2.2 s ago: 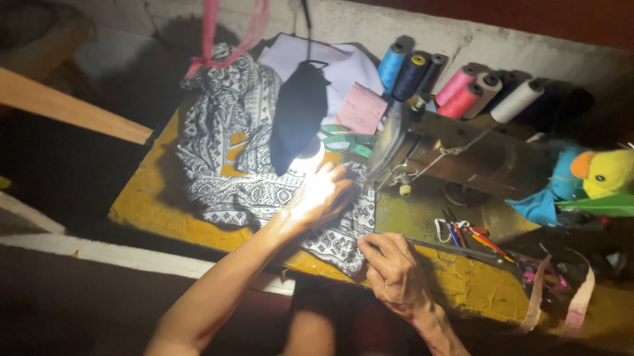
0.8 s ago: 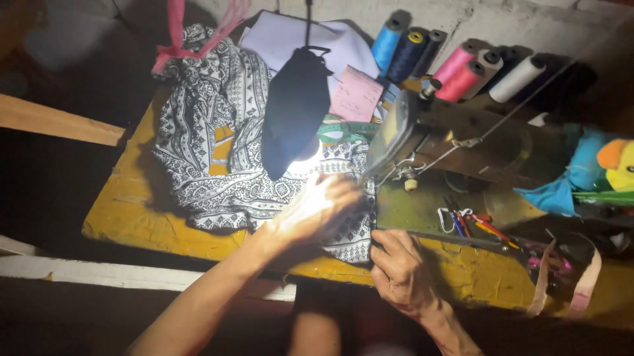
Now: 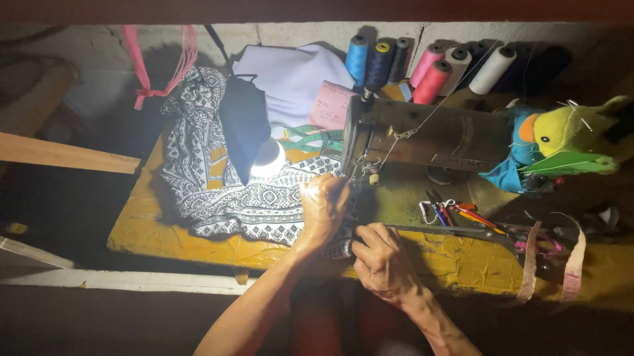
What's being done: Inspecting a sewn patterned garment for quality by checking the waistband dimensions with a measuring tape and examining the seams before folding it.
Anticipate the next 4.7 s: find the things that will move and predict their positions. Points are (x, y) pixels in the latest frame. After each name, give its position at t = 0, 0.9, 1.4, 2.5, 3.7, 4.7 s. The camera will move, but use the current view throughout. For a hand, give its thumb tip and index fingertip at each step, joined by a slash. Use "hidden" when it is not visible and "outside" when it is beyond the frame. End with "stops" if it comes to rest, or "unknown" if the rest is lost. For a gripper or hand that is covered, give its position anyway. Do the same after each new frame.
black-and-white patterned garment: (233, 193) (234, 197) (230, 196) (225, 191) (222, 192) (218, 205)
left hand: (348, 182)/(347, 189) (324, 228)/(338, 218) (323, 225)/(335, 214) (320, 198)/(333, 194) (318, 209)/(324, 202) (282, 246)/(285, 235)
right hand: (361, 254)/(364, 257) (360, 257)/(360, 255) (359, 254)/(352, 248) (360, 228)/(346, 218) (364, 209)/(351, 195) (326, 225)/(311, 216)

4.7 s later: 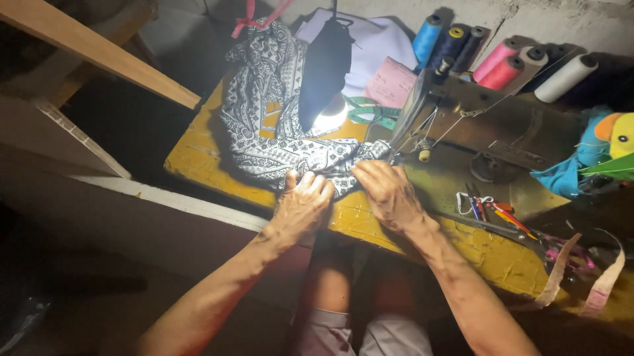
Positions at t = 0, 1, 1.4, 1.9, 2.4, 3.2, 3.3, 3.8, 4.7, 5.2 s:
black-and-white patterned garment: (272, 146) (278, 146) (276, 146) (277, 145) (275, 146) (274, 145) (274, 145) (282, 144) stops
left hand: (320, 198)/(326, 189) (344, 203)/(341, 204) (344, 196)/(342, 190) (348, 198)/(341, 203) (349, 199)/(338, 200) (338, 195)/(334, 200) (338, 195)/(334, 200) (351, 203)/(366, 197) (359, 187)/(388, 184) (363, 178)/(388, 172)
right hand: (368, 187)/(355, 176) (379, 198)/(365, 188) (377, 196)/(363, 187) (368, 192)/(360, 186) (362, 183)/(364, 183) (354, 182)/(358, 178) (353, 185)/(356, 186) (370, 202)/(370, 204) (395, 222)/(380, 206) (398, 213)/(382, 195)

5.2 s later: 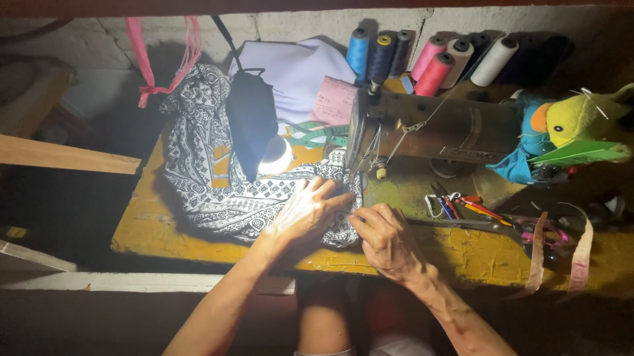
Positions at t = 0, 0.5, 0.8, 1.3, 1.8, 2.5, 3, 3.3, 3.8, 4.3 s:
black-and-white patterned garment: (231, 191) (225, 189) (223, 188) (216, 189) (231, 199) (231, 204) (236, 195) (235, 196) (234, 191) (233, 190)
left hand: (327, 208)/(351, 196) (328, 192)/(339, 191) (328, 185)/(338, 182) (318, 192)/(320, 189) (341, 266)/(332, 256) (343, 248)/(345, 235) (332, 225)/(347, 211) (326, 209)/(329, 200) (327, 204)/(334, 196) (334, 198)/(332, 188)
right hand: (370, 236)/(350, 221) (370, 218)/(350, 207) (370, 207)/(351, 197) (368, 208)/(352, 190) (346, 266)/(346, 258) (357, 282)/(359, 278) (358, 281)/(354, 268) (356, 279)/(357, 270) (354, 278)/(356, 270) (353, 264)/(354, 258)

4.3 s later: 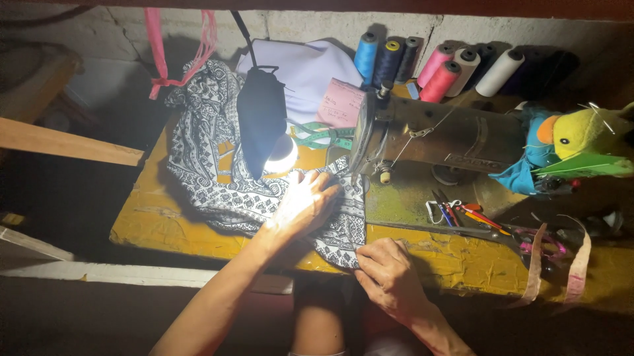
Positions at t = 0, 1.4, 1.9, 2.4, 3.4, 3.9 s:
left hand: (338, 200)/(337, 190) (328, 180)/(332, 175) (337, 214)/(339, 216) (339, 214)/(346, 212) (335, 211)/(347, 205) (339, 207)/(347, 196)
right hand: (355, 267)/(357, 261) (355, 228)/(354, 222) (357, 225)/(353, 213) (356, 221)/(354, 210) (362, 218)/(355, 204) (362, 210)/(356, 197)

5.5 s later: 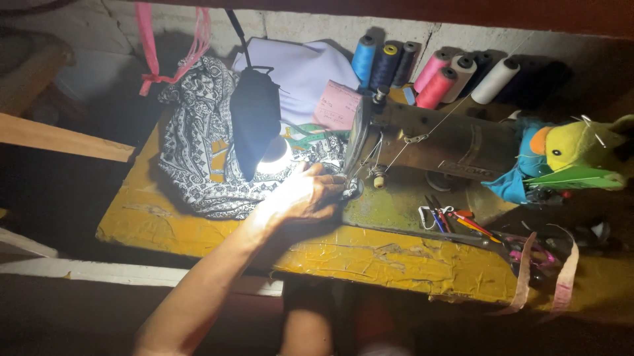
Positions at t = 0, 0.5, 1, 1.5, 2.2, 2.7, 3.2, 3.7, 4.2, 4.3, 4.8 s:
black-and-white patterned garment: (226, 181) (221, 181) (190, 161) (185, 204) (186, 198) (185, 203) (186, 201) (182, 207) stops
small blue-and-red thread snips: (439, 217) (439, 217) (436, 211) (415, 214) (311, 228) (320, 244) (319, 262) (316, 261) (315, 263) (315, 262) (323, 251)
left hand: (328, 208)/(340, 190) (330, 185)/(331, 188) (260, 175)/(240, 156) (285, 246)/(284, 249) (277, 248)/(280, 245) (284, 247)/(286, 245) (284, 243)/(286, 242) (285, 251)/(288, 249) (286, 248)/(287, 248) (286, 248)/(286, 248) (286, 253)/(288, 254)

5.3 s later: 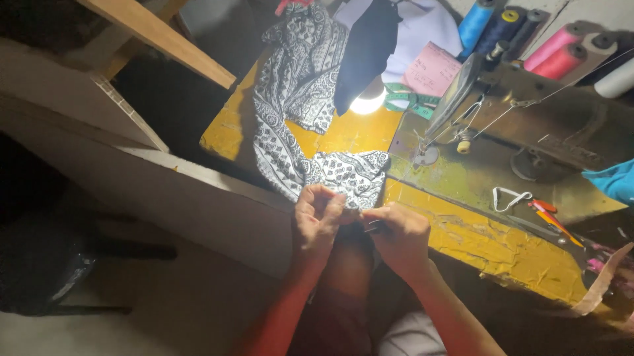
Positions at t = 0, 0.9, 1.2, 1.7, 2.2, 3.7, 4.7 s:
black-and-white patterned garment: (295, 129) (295, 129) (295, 130) (293, 131) (292, 132) (284, 150) (283, 172)
small blue-and-red thread snips: (374, 223) (406, 215) (415, 206) (366, 229) (363, 226) (507, 210) (507, 210)
left hand: (338, 201)/(335, 200) (336, 212)/(316, 189) (328, 211)/(313, 197) (321, 210)/(310, 204) (326, 216)/(314, 208) (279, 248)/(262, 231) (245, 244)/(248, 229)
right hand: (362, 218)/(361, 217) (378, 207)/(378, 216) (394, 203)/(400, 198) (353, 229)/(359, 222) (349, 224)/(356, 217) (387, 208)/(383, 199) (367, 259)/(353, 220)

